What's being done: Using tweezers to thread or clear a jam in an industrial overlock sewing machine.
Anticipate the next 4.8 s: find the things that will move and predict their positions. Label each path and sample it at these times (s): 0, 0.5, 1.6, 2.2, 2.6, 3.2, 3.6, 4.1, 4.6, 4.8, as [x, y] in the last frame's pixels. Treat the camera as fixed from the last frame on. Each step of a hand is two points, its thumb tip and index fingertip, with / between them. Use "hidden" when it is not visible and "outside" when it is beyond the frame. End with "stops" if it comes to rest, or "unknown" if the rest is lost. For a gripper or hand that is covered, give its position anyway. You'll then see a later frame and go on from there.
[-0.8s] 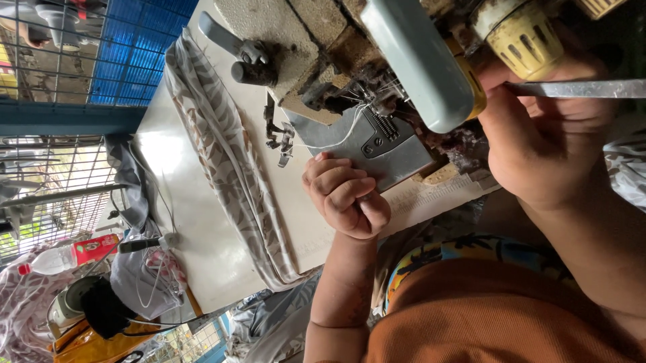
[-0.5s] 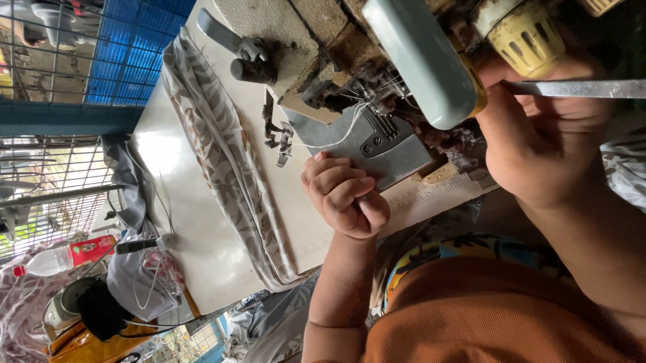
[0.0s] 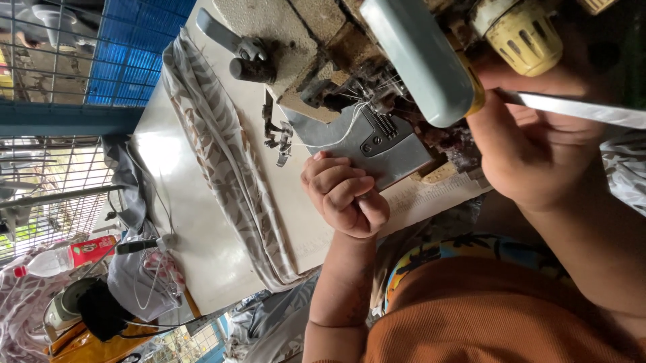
metal tweezers: [567, 107] [569, 102] [477, 96] [509, 131] [539, 153] outside [524, 165] [499, 158] stops
white sewing thread: [341, 140] [349, 125] hidden hidden hidden [291, 110] hidden hidden hidden hidden
left hand: [356, 186]/[367, 187] [358, 185]/[363, 174] [360, 122]/[359, 108] [355, 121]/[363, 124] [322, 143]/[320, 144] [213, 202]/[214, 197] [355, 149]/[348, 122] [360, 141]/[357, 114] stops
right hand: [466, 91]/[477, 80] [481, 98]/[487, 81] [437, 91]/[430, 72] [459, 126]/[452, 112] [497, 151]/[486, 114] [627, 95]/[616, 85] [486, 156]/[489, 150] [455, 145]/[443, 142] [459, 142]/[440, 142] [460, 141]/[440, 142]

